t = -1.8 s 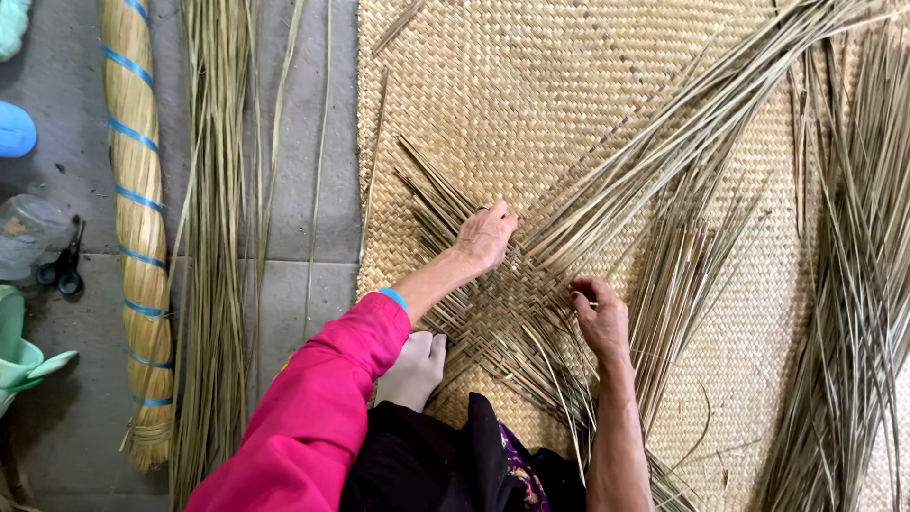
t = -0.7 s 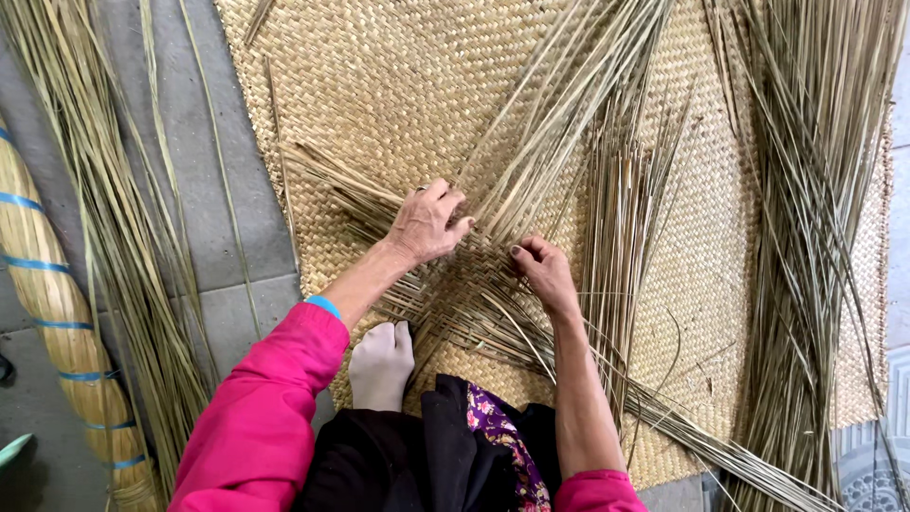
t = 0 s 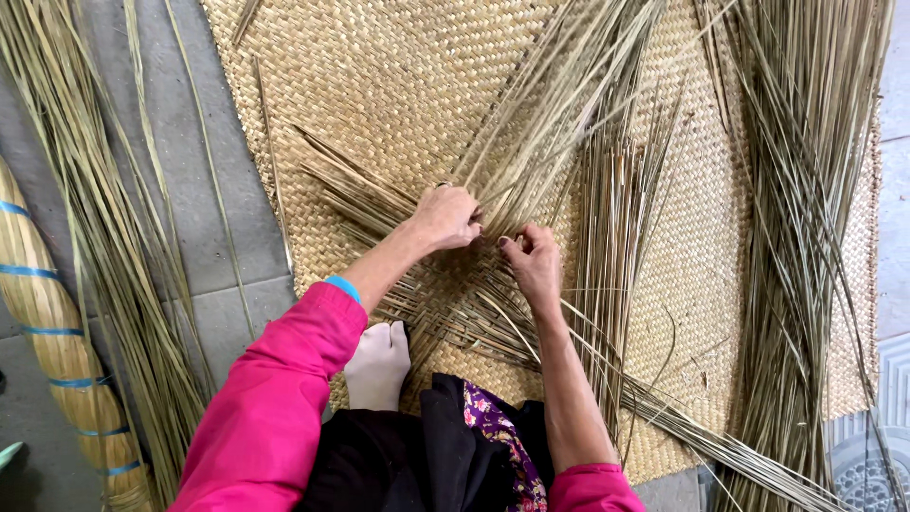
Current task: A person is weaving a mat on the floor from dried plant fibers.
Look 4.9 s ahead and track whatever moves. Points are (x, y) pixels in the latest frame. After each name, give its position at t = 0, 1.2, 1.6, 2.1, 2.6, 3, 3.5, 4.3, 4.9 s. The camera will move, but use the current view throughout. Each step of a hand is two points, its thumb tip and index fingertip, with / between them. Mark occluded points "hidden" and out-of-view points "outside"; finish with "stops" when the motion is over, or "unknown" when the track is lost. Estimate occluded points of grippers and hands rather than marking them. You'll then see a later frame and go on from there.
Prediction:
single dried fiber strand: hidden hidden (646, 257) (659, 256) (582, 233) (522, 237) (520, 244) (515, 229) (531, 229)
left hand: (474, 231)/(465, 226) (515, 221)/(504, 227) (511, 224)/(504, 229) (510, 226)/(503, 231) (512, 224)/(509, 224) (508, 232)/(510, 231) (490, 225)/(507, 220) (474, 154)/(494, 139) (496, 179)/(511, 182)
right hand: (501, 245)/(508, 242) (656, 248)/(663, 247) (652, 258)/(652, 262) (666, 254)/(665, 253) (585, 232)/(577, 221) (513, 227)/(509, 234) (522, 248)/(510, 234) (510, 224)/(512, 227) (534, 233)/(531, 220)

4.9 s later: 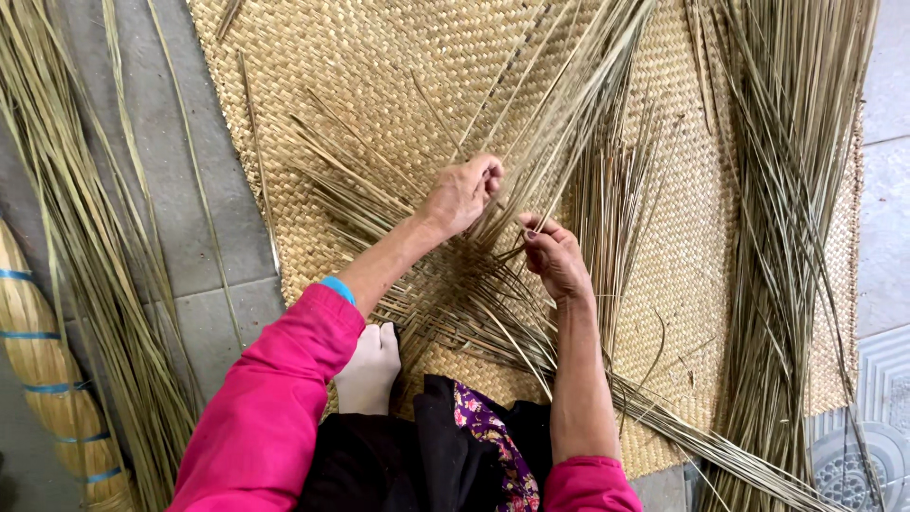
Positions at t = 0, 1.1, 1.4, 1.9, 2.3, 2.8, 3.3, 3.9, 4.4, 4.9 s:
partly woven fiber mat: (462, 269) (468, 271) (466, 267) (464, 266) (441, 264) (438, 262) (454, 265) stops
single dried fiber strand: (523, 230) (524, 220) (520, 218) (510, 223) (497, 246) (493, 245) (498, 238) hidden hidden hidden
left hand: (488, 180)/(503, 183) (497, 241)/(497, 186) (511, 216)/(496, 217) (460, 200)/(481, 178) (396, 171)/(411, 164) (375, 158)/(389, 151) (422, 188)/(429, 189) (459, 207)/(444, 195) (464, 212)/(468, 202) (471, 230)/(458, 222)
right hand: (526, 235)/(523, 222) (531, 217)/(527, 214) (531, 217)/(521, 213) (512, 223)/(515, 216) (501, 255)/(497, 246) (498, 254)/(495, 244) (497, 242)/(495, 232) (500, 243)/(495, 244) (489, 241)/(488, 239) (487, 229)/(486, 221)

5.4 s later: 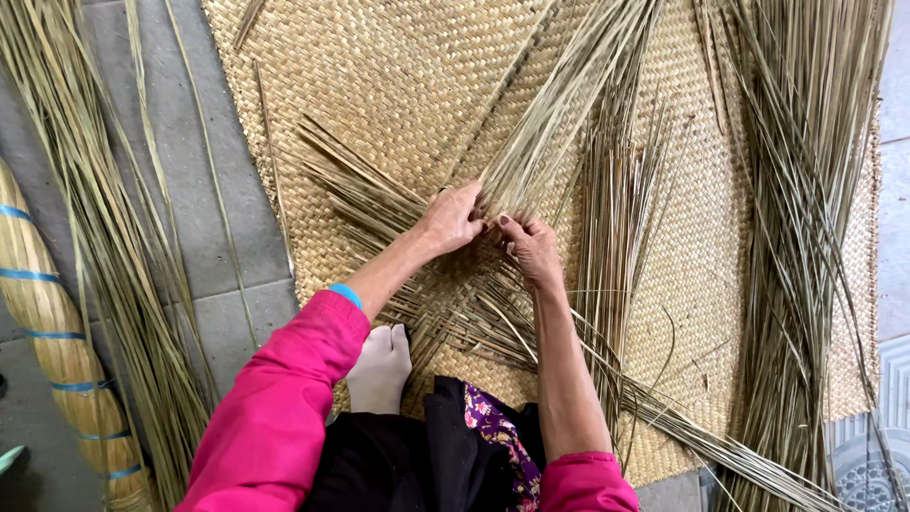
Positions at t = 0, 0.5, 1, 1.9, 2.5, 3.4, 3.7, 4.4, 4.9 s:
single dried fiber strand: hidden hidden (599, 249) (609, 253) (566, 265) (517, 241) (519, 246) hidden hidden
left hand: (481, 228)/(478, 211) (516, 220)/(512, 218) (504, 220)/(507, 224) (501, 215)/(504, 211) (501, 206)/(504, 207) (409, 168)/(414, 162) (422, 179)/(422, 179) (457, 226)/(464, 214) (435, 205)/(438, 198)
right hand: (502, 219)/(504, 223) (509, 211)/(503, 193) (605, 252)/(596, 251) (613, 257)/(610, 245) (576, 277)/(569, 269) (525, 251)/(520, 242) (520, 256)/(517, 248) (524, 239)/(483, 237) (557, 245)/(512, 251)

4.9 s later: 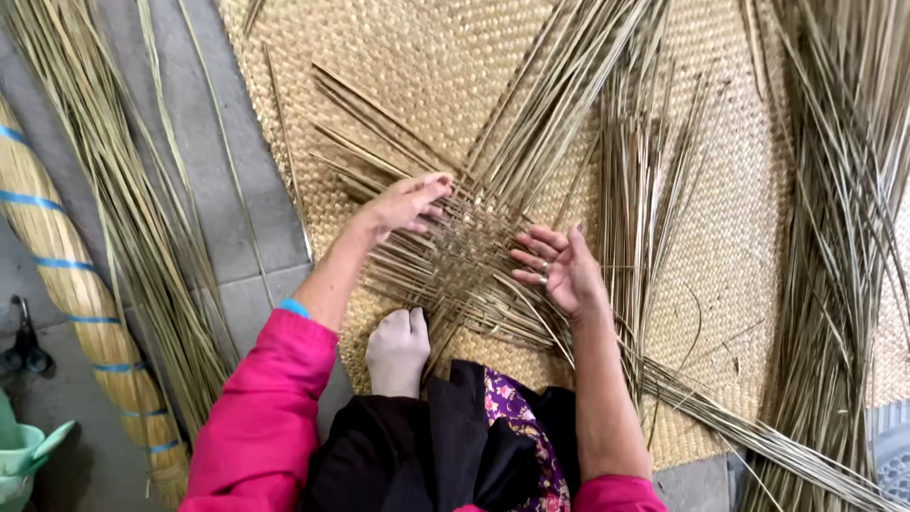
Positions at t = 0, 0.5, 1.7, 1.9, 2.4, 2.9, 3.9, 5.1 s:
left hand: (450, 185)/(453, 178) (459, 197)/(462, 189) (464, 276)/(454, 245) (463, 277)/(452, 245) (463, 277)/(445, 237) (465, 275)/(445, 237) (468, 265)/(463, 235) (471, 262)/(469, 220)
right hand: (579, 224)/(531, 231) (573, 225)/(534, 225) (471, 280)/(468, 260) (472, 282)/(469, 260) (473, 275)/(466, 257) (475, 273)/(464, 250) (478, 270)/(473, 249) (483, 254)/(480, 233)

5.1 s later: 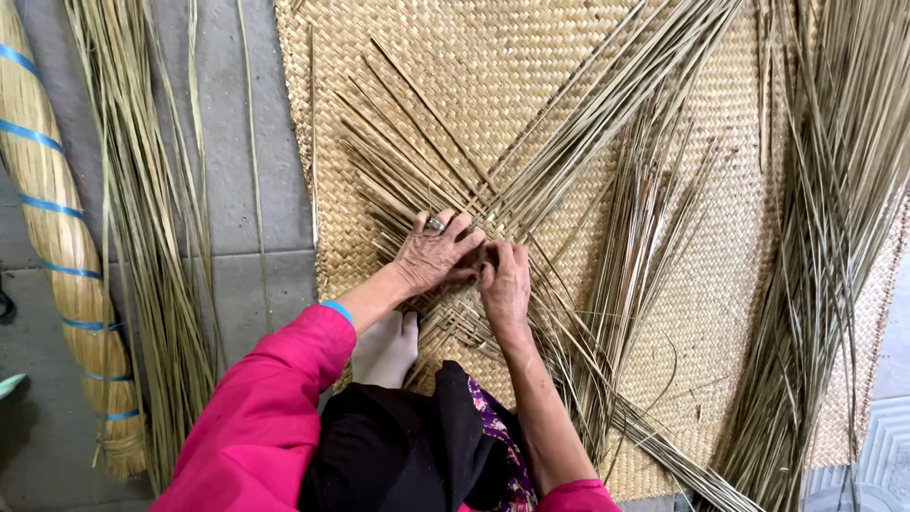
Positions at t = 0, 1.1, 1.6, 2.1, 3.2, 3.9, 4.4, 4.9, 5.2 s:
left hand: (477, 276)/(482, 235) (470, 271)/(492, 213) (474, 273)/(488, 224) (475, 272)/(493, 212) (461, 235)/(464, 225) (474, 244)/(474, 234) (445, 234)/(459, 221) (448, 240)/(464, 230) (457, 242)/(466, 228)
right hand: (487, 269)/(489, 248) (495, 248)/(502, 232) (499, 249)/(504, 228) (512, 232)/(513, 210) (548, 262)/(529, 254) (510, 271)/(514, 256) (466, 276)/(488, 248) (451, 265)/(479, 241) (457, 266)/(480, 243)

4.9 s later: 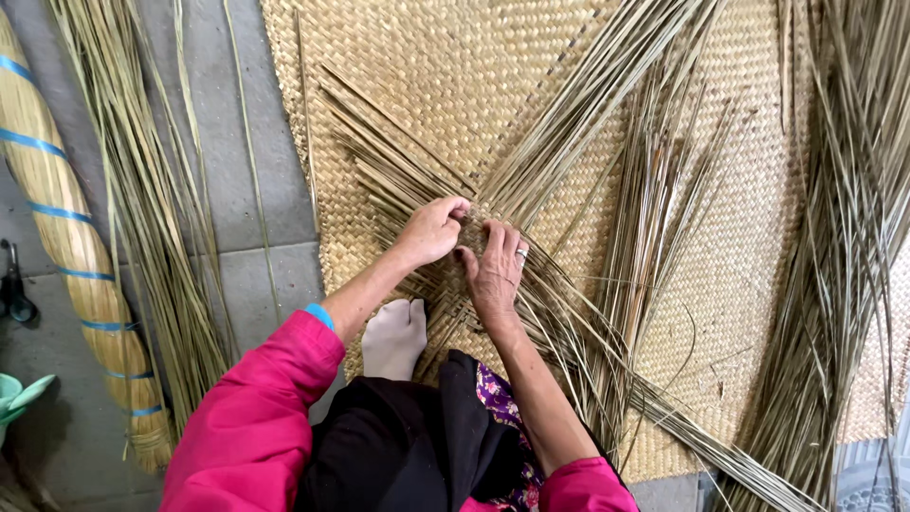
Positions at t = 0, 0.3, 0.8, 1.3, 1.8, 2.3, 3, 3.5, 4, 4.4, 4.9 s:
left hand: (452, 225)/(468, 215) (461, 226)/(469, 212) (447, 215)/(443, 208) (460, 217)/(458, 220) (458, 216)/(461, 220) (454, 227)/(464, 216) (458, 225)/(474, 218) (465, 212)/(465, 226) (460, 222)/(460, 213) stops
right hand: (456, 250)/(484, 225) (462, 251)/(485, 227) (471, 244)/(471, 231) (476, 242)/(466, 224) (486, 238)/(479, 217) (479, 247)/(489, 225) (472, 273)/(469, 249) (471, 267)/(466, 228) (480, 255)/(484, 223) stops

